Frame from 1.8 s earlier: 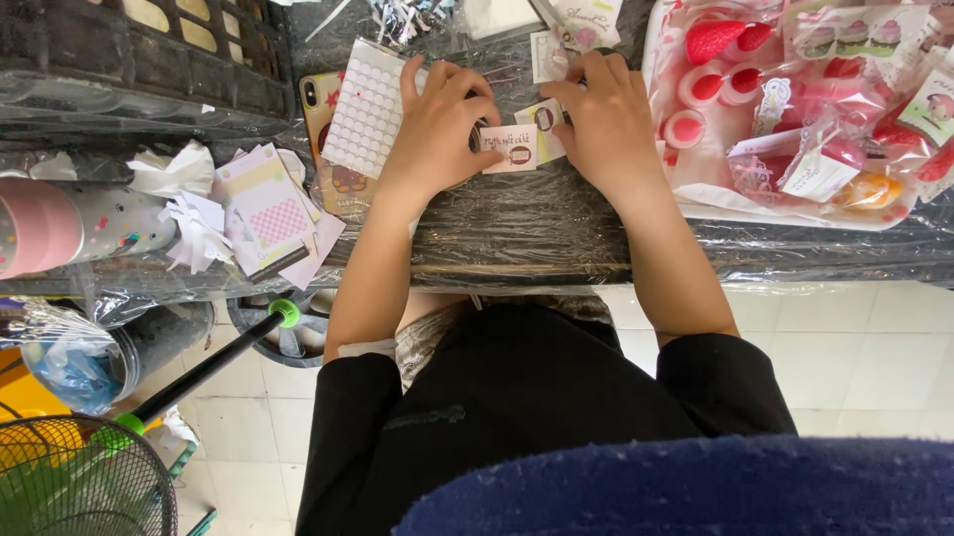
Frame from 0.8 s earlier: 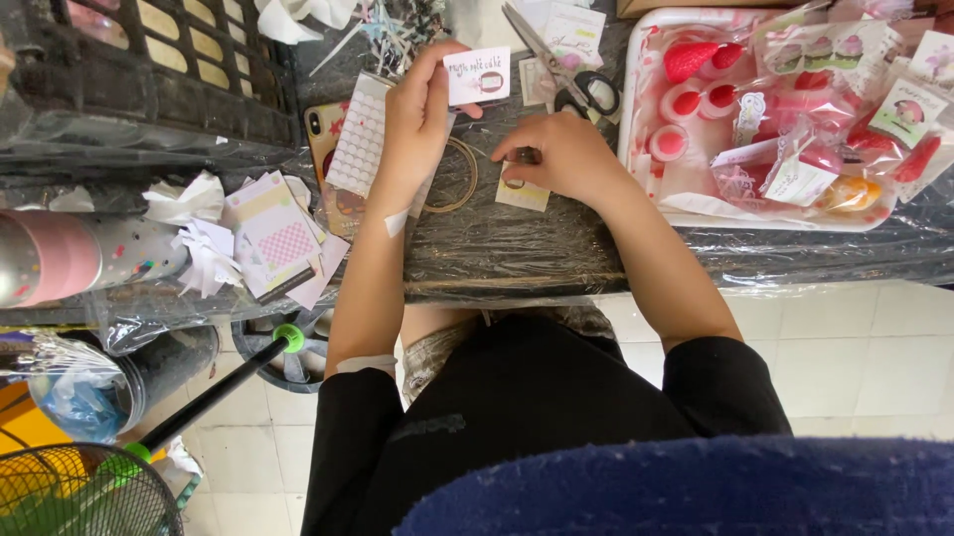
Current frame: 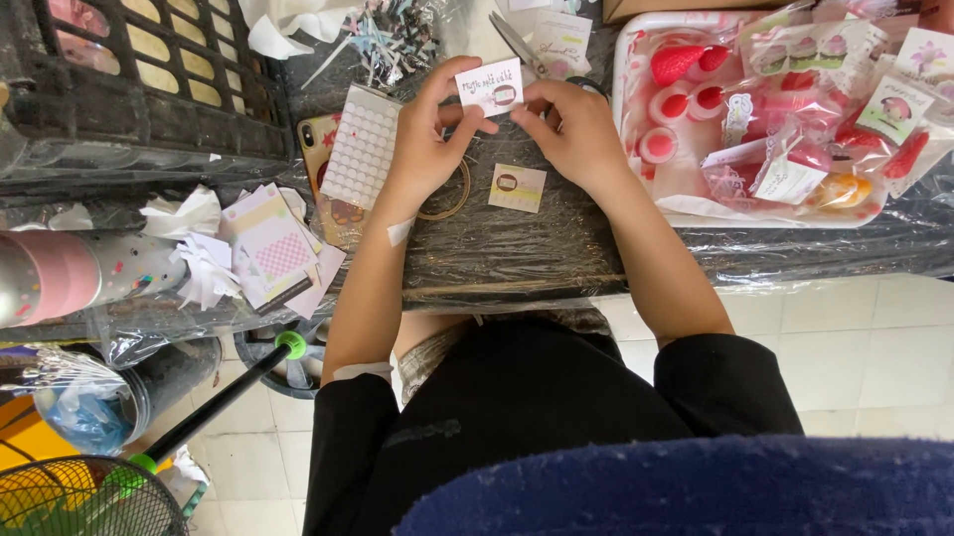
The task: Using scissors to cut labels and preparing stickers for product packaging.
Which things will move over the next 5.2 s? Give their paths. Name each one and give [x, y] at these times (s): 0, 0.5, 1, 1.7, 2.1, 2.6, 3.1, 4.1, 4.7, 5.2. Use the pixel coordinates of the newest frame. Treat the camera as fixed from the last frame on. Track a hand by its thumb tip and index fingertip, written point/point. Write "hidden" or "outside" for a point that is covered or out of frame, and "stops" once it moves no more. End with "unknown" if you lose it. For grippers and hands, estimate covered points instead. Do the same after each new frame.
white label with handwritten-style text: [490, 88] [500, 113] [503, 119] [504, 121] [502, 131] [499, 122] stops
sheet of round adhesive dots: [361, 147] [361, 147] [361, 147] [361, 147] [361, 147] [386, 171] [367, 136] [333, 149] stops
left hand: [479, 112]/[473, 59] [493, 137]/[492, 77] [496, 147]/[488, 97] [492, 120]/[482, 78] [487, 125]/[482, 104] [369, 87]/[339, 53] [406, 168]/[374, 108] [431, 65]/[409, 13] [433, 57]/[422, 26] [424, 47]/[419, 46]
right hand: [514, 122]/[523, 93] [519, 142]/[524, 143] [524, 151]/[534, 147] [566, 72]/[565, 70] [537, 107]/[542, 92] [533, 112]/[522, 99] [554, 145]/[545, 106] [483, 77]/[477, 47] [485, 75]/[485, 57] [486, 74]/[487, 60]

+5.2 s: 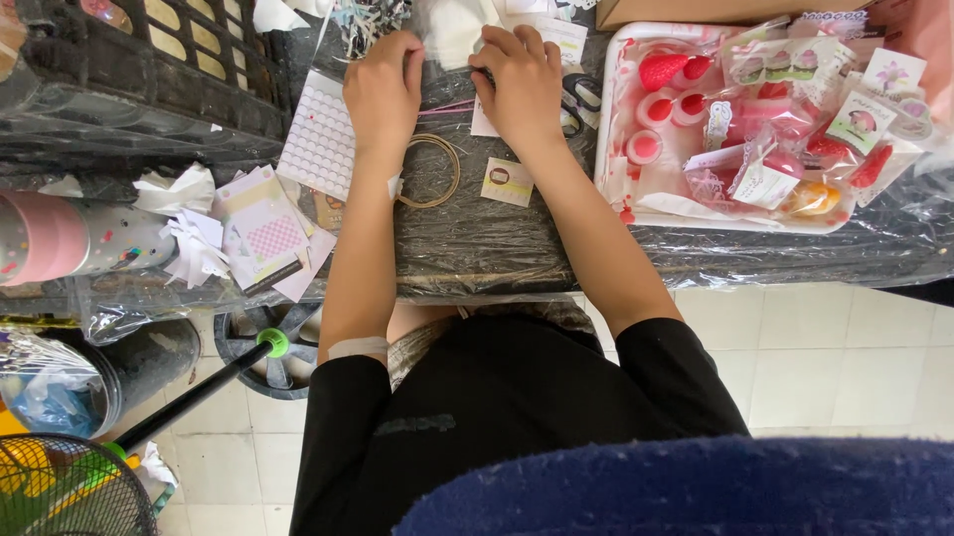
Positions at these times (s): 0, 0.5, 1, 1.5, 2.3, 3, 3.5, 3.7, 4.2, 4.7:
small clear plastic bag: [447, 33] [436, 40] [427, 37] [427, 39] [445, 46] [427, 38] [475, 98] [464, 117] [463, 106] [470, 106]
red strawberry-shaped candle: [660, 70] [660, 70] [660, 70] [660, 70] [660, 70] [635, 68] [565, 44] [508, 57] [477, 133] [480, 106]
left hand: [417, 47]/[412, 45] [414, 54]/[382, 30] [385, 39]/[361, 27] [389, 38]/[366, 23] [428, 54]/[421, 42] [450, 73]/[437, 65] [468, 95]/[472, 92] [464, 88]/[471, 89] [460, 74]/[477, 84] [482, 127]/[486, 76]
right hand: [477, 76]/[479, 63] [480, 75]/[482, 65] [481, 72]/[484, 65] [496, 36]/[486, 30] [463, 73]/[477, 29] [649, 79]/[666, 51] [568, 56]/[580, 18] [519, 57]/[514, 44] [485, 131]/[485, 103] [483, 112]/[494, 85]

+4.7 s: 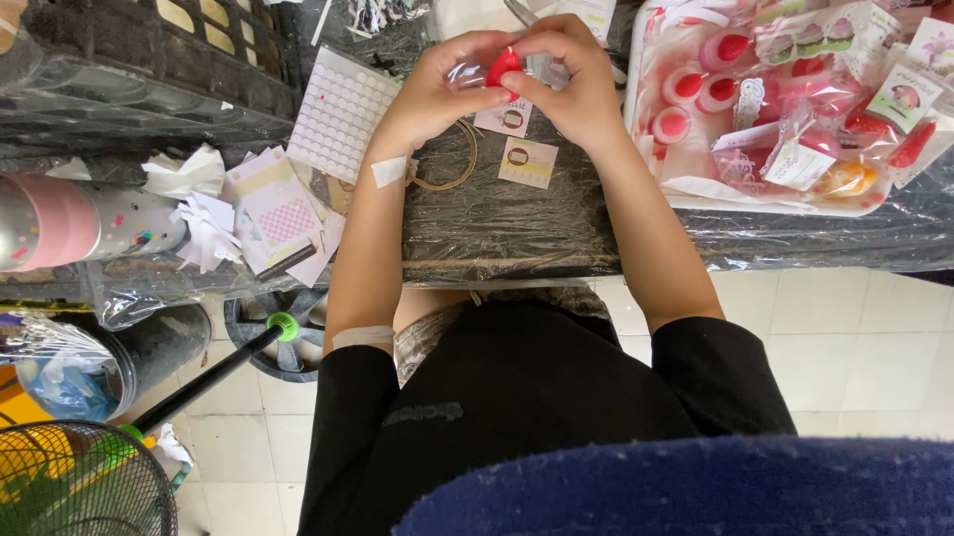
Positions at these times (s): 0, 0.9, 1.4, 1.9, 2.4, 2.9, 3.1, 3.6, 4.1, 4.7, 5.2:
white label with handwritten-style text: [504, 115] [533, 59] [540, 59] [540, 52] [539, 50] [546, 48] [547, 48] [542, 56] [536, 52] [523, 42] [524, 43]
small clear plastic bag: [492, 74] [465, 75] [501, 108] [520, 115] [525, 110] [527, 111] [527, 111] [515, 107] stops
red strawberry-shaped candle: [505, 73] [482, 68] [518, 114] [523, 113] [524, 108] [523, 116] [523, 116] [520, 112] [518, 101] [513, 89] [515, 93]
left hand: [505, 97]/[510, 41] [482, 86]/[486, 37] [514, 131]/[528, 82] [519, 128]/[523, 56] [518, 123]/[530, 69] [516, 131]/[534, 81] [517, 133]/[537, 81] [516, 127]/[526, 79] [514, 111]/[522, 74] [506, 97]/[513, 63] [511, 110]/[518, 58]
right hand: [507, 80]/[519, 51] [554, 52]/[560, 47] [549, 41]/[552, 30] [551, 39]/[561, 30] [554, 36]/[568, 29] [564, 34]/[563, 27] [568, 33]/[566, 28] [553, 42]/[559, 35] [551, 39]/[563, 38] [548, 44]/[553, 38] [548, 43]/[550, 35]

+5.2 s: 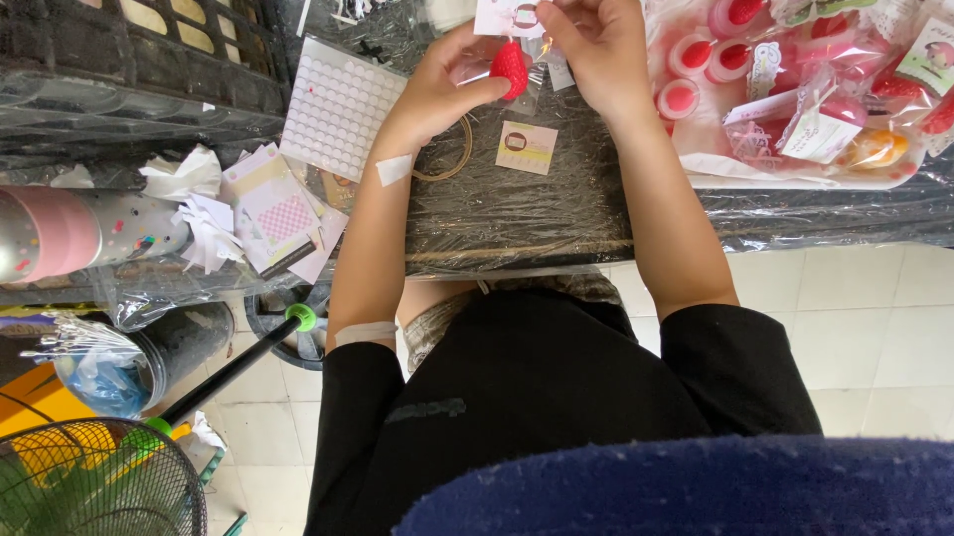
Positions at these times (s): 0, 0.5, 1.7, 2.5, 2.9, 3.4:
white label with handwritten-style text: [510, 15] hidden [572, 96] stops
small label with yellow stripe: [526, 147] [526, 147] [513, 155] [494, 161] [483, 128] [483, 116]
small clear plastic bag: [510, 82] [488, 70] [459, 51] [468, 50] [477, 45] [469, 51]
red strawberry-shaped candle: [508, 70] [493, 61] [452, 23] [458, 27] stops
left hand: [507, 88]/[512, 30] [495, 77]/[502, 23] [454, 35]/outside [456, 35]/outside stops
right hand: [543, 11]/[544, 3] outside [524, 171]/[512, 132] [478, 168]/[474, 163] [460, 119]/[470, 85] [486, 125]/[472, 62]

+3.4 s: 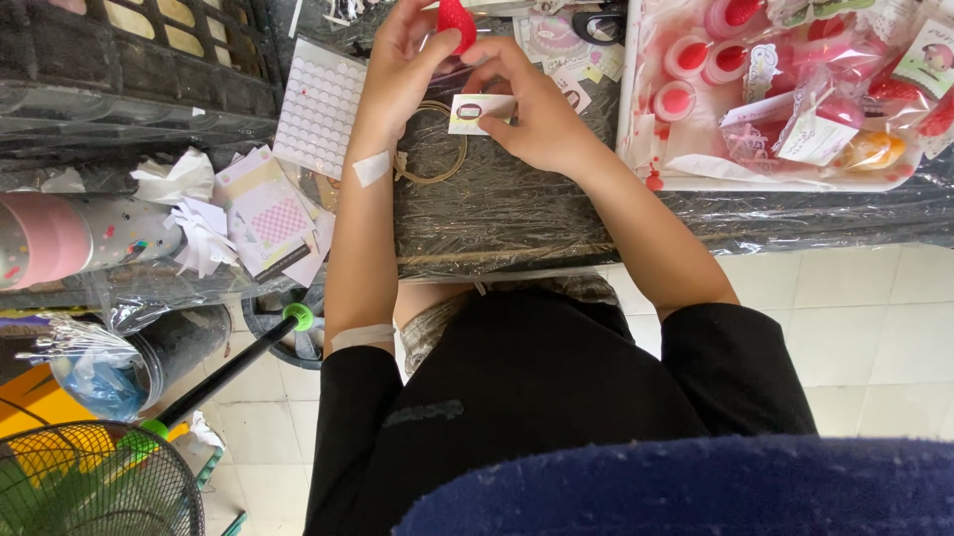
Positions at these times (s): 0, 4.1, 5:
small label with yellow stripe: [480, 115] [487, 134] [487, 134]
red strawberry-shaped candle: [455, 25] [511, 87] [509, 86]
left hand: [455, 34]/outside [519, 119]/[513, 69] [527, 94]/[510, 41]
right hand: [483, 123]/[468, 59] [601, 9]/outside [548, 35]/outside

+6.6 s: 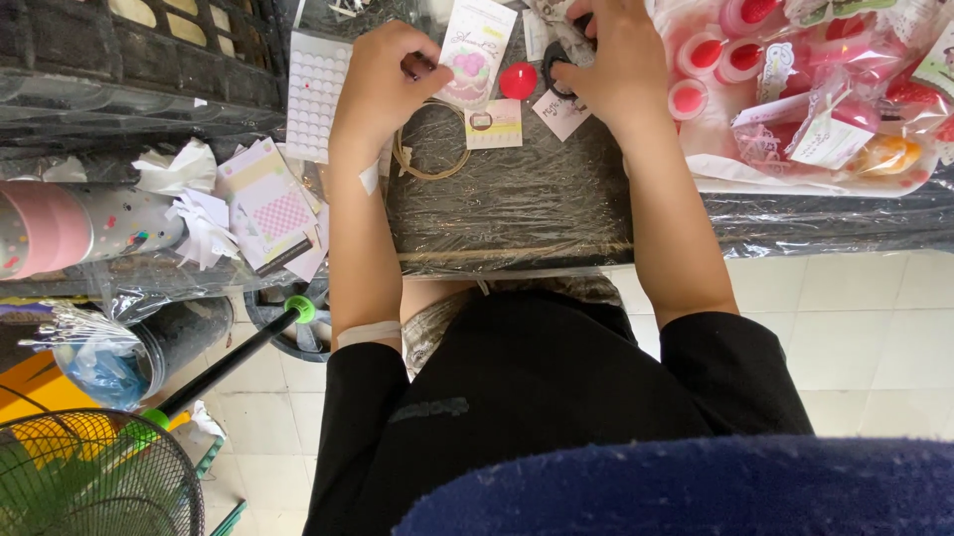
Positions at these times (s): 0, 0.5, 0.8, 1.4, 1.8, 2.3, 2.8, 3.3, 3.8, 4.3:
small clear plastic bag: hidden hidden [476, 44] [498, 54] [502, 54] [506, 60] [499, 55] [508, 55] [507, 55] [488, 35]
red strawberry-shaped candle: [517, 80] [520, 81] [532, 30] [545, 23] [541, 23] [537, 31] [537, 31] [540, 28] stops
black-handled scissors: [563, 54] [559, 76] stops
thank-you card with pink cake picture: [473, 52] [466, 38] [469, 33] [488, 48] [486, 44] [499, 54] [498, 53] [503, 50] [502, 49] [473, 29]
left hand: [448, 72]/[433, 57] [443, 52]/[440, 32] [446, 49]/[444, 24] [465, 64]/[464, 43] [460, 49]/[462, 15] [472, 63]/[463, 12] [473, 61]/[460, 9] [485, 69]/[489, 37] [484, 66]/[487, 33] [458, 36]/[456, 21]
right hand: [561, 67]/[586, 15] [524, 100]/[521, 62] [533, 52]/[537, 21] [561, 18]/outside [559, 13]/outside [549, 27]/outside [550, 24]/[551, 5] [553, 19]/[557, 7] [554, 17]/[556, 6] [554, 12]/[565, 1]

